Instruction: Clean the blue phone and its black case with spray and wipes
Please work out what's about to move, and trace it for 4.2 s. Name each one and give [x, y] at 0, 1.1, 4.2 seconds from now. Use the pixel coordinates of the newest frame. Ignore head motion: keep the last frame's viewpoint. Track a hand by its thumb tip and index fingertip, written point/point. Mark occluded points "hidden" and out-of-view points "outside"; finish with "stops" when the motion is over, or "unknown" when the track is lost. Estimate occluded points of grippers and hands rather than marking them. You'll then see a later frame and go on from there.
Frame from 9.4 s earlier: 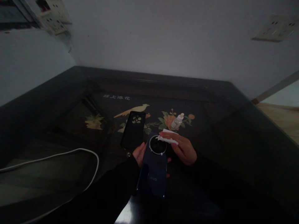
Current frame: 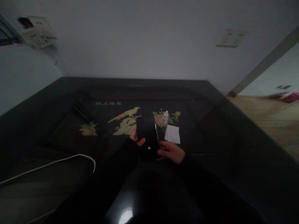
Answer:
blue smartphone: [148, 138] [154, 147] [152, 133]
black phone case: [147, 139] [153, 148] [151, 134]
left hand: [147, 138]/[141, 124] [151, 146]/[150, 128] [149, 131]/[144, 123]
right hand: [157, 152]/[154, 148] [163, 130]/[159, 128] [157, 144]/[158, 130]

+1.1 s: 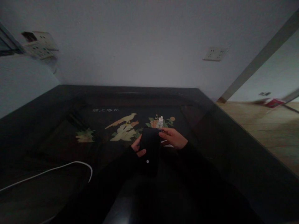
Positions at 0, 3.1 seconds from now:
blue smartphone: [149, 150] [148, 138]
black phone case: [149, 151] [147, 139]
left hand: [147, 149]/[146, 132] [145, 136]/[141, 129]
right hand: [158, 133]/[154, 132] [153, 148]/[154, 135]

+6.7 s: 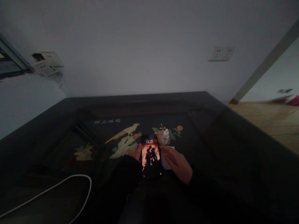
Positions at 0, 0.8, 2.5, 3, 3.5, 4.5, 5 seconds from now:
blue smartphone: [151, 156] [151, 155] hidden hidden [150, 171] [164, 178] [171, 188]
black phone case: [151, 157] [151, 156] hidden hidden [151, 173] [164, 180] [171, 190]
right hand: [166, 156]/[160, 148] [166, 157]/[158, 149] [166, 161]/[158, 150] [173, 159]/[166, 155] [158, 177]/[153, 164] [188, 171]/[182, 163] [191, 177]/[186, 168]

